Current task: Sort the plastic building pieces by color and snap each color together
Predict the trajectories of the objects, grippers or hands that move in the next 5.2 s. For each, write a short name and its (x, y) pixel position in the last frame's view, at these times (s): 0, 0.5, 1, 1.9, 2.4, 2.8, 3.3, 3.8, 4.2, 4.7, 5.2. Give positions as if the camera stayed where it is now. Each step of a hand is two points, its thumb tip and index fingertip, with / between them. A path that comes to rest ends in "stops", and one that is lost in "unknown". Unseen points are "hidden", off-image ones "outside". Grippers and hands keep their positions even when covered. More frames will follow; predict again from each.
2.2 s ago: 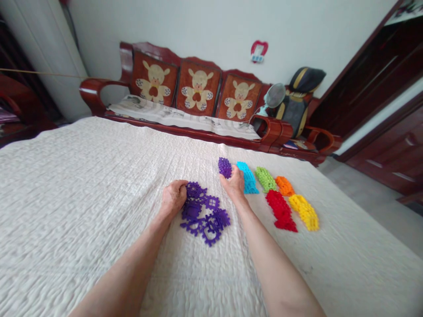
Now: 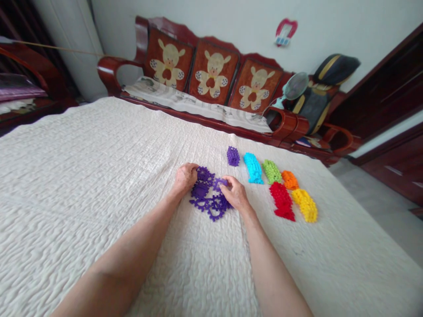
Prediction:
purple square window piece: (221, 184) (235, 182) (236, 178) (235, 160) hidden hidden hidden hidden hidden hidden hidden
purple patterned square piece: (208, 177) (208, 177) (208, 177) (208, 177) (208, 177) (208, 172) (216, 162) (216, 167) stops
right hand: (222, 186)/(221, 179) (234, 180)/(239, 171) (231, 180)/(239, 171) (230, 162)/(241, 154) (215, 168)/(212, 166) (208, 174)/(205, 169) (222, 164)/(220, 162) (224, 168)/(219, 166) (225, 166)/(219, 165) (221, 168)/(217, 163) (220, 169)/(216, 163)

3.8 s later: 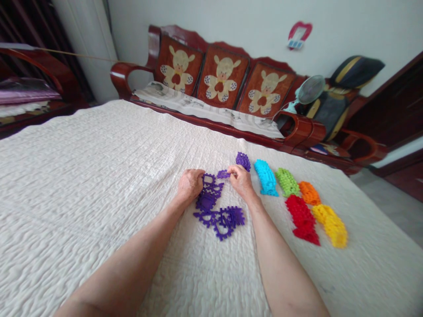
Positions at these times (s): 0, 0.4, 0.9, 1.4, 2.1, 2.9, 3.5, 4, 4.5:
purple patterned square piece: (223, 174) (224, 177) (225, 177) (225, 176) (225, 177) (225, 175) (243, 167) stops
right hand: (233, 176)/(227, 173) (234, 174)/(228, 172) (229, 176)/(225, 170) (228, 177)/(224, 170) (233, 175)/(226, 168) (219, 177)/(227, 166) (237, 170)/(246, 158) (240, 168)/(251, 161) (240, 168)/(251, 160)

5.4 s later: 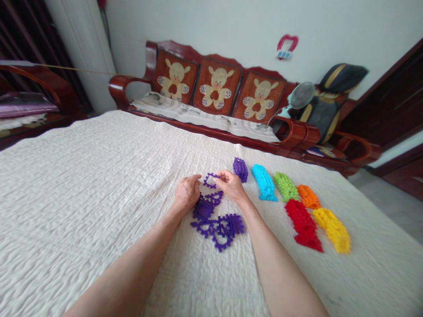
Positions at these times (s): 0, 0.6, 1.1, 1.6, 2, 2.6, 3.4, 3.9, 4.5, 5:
purple square frame piece: (211, 180) (222, 180) (249, 172) (246, 178) (246, 178) hidden hidden hidden hidden hidden
purple square frame piece: (224, 230) (224, 230) (224, 230) (224, 230) (224, 230) (224, 230) (235, 228) (235, 226) (244, 224) (244, 218)
left hand: (196, 182)/(201, 177) (197, 183)/(201, 178) (197, 183)/(201, 178) (197, 183)/(201, 178) (197, 183)/(201, 178) (184, 194)/(193, 185) (191, 204)/(195, 194) (191, 203)/(197, 194) (208, 185)/(210, 181) (204, 183)/(208, 178)
right hand: (214, 179)/(216, 178) (226, 179)/(223, 176) (248, 172)/(248, 168) (247, 176)/(247, 170) (247, 177)/(245, 170) (230, 224)/(235, 207) (231, 232)/(233, 215) (233, 231)/(234, 214) (240, 230)/(243, 210) (243, 224)/(246, 209)

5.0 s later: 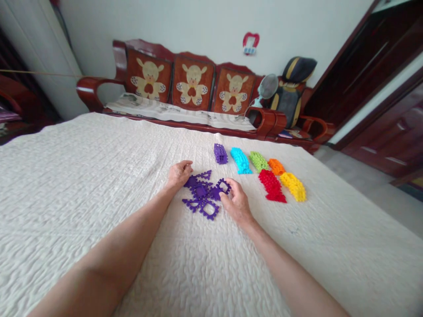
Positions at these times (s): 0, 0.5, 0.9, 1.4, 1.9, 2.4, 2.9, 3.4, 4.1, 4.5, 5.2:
purple square frame piece: (223, 187) (225, 172) (222, 173) (223, 174) (224, 161) (223, 159) (222, 160) hidden hidden hidden hidden
purple solid square piece: (191, 182) (191, 182) (191, 182) (191, 182) (191, 182) (191, 182) (191, 182) (191, 182) (191, 182) (190, 181) (219, 174)
left hand: (188, 166)/(192, 163) (189, 168)/(193, 164) (189, 168)/(192, 164) (188, 167)/(192, 164) (189, 168)/(193, 164) (189, 168)/(193, 164) (189, 168)/(193, 164) (188, 168)/(193, 164) (182, 163)/(187, 159) stops
right hand: (224, 192)/(225, 180) (227, 168)/(225, 165) (226, 170)/(222, 167) (220, 173)/(227, 168) (219, 166)/(224, 157) (219, 161)/(227, 152) (219, 161)/(225, 153) (209, 179)/(205, 171) (206, 172)/(202, 170) (188, 186)/(192, 179) (226, 179)/(222, 172)

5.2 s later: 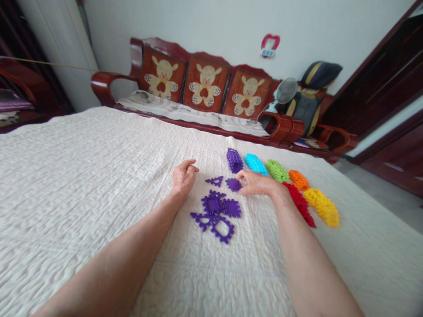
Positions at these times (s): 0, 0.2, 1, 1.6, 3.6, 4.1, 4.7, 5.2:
purple solid square piece: (234, 184) (232, 182) (238, 167) (235, 167) hidden hidden hidden hidden
purple solid square piece: (213, 204) (213, 204) (213, 204) (213, 204) (211, 199) (211, 192) (238, 178) (236, 184)
right hand: (241, 191)/(237, 182) (231, 188)/(235, 179) (233, 169)/(241, 161) (232, 168)/(232, 162) (207, 204)/(203, 192) (217, 190)/(213, 186) (245, 182)/(242, 180) (233, 186)/(236, 178)

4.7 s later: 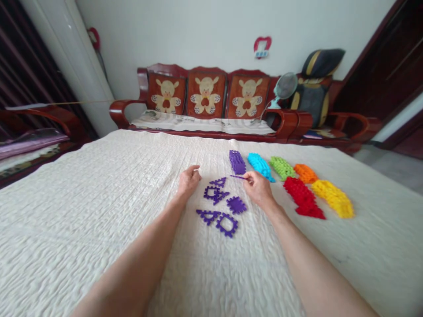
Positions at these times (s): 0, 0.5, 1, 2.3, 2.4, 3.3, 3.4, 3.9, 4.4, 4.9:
purple solid square piece: (239, 177) (239, 183) (242, 167) hidden hidden hidden hidden hidden hidden hidden
purple square frame piece: (211, 193) (211, 193) (211, 193) (212, 192) (213, 191) (245, 184) (246, 182) (241, 169) (242, 169) hidden
left hand: (196, 171)/(199, 167) (197, 172)/(201, 167) (197, 172)/(202, 168) (193, 168)/(193, 162) (192, 168)/(193, 161) (195, 170)/(197, 165) (195, 170)/(197, 164) (195, 170)/(198, 165) (195, 171)/(198, 166) (201, 195)/(208, 189)
right hand: (246, 181)/(243, 178) (236, 186)/(239, 177) (237, 169)/(245, 159) (213, 200)/(209, 192) (215, 198)/(210, 193) (245, 177)/(248, 171) (239, 180)/(248, 175) (236, 171)/(245, 161) (239, 171)/(245, 163) (245, 206)/(238, 201)

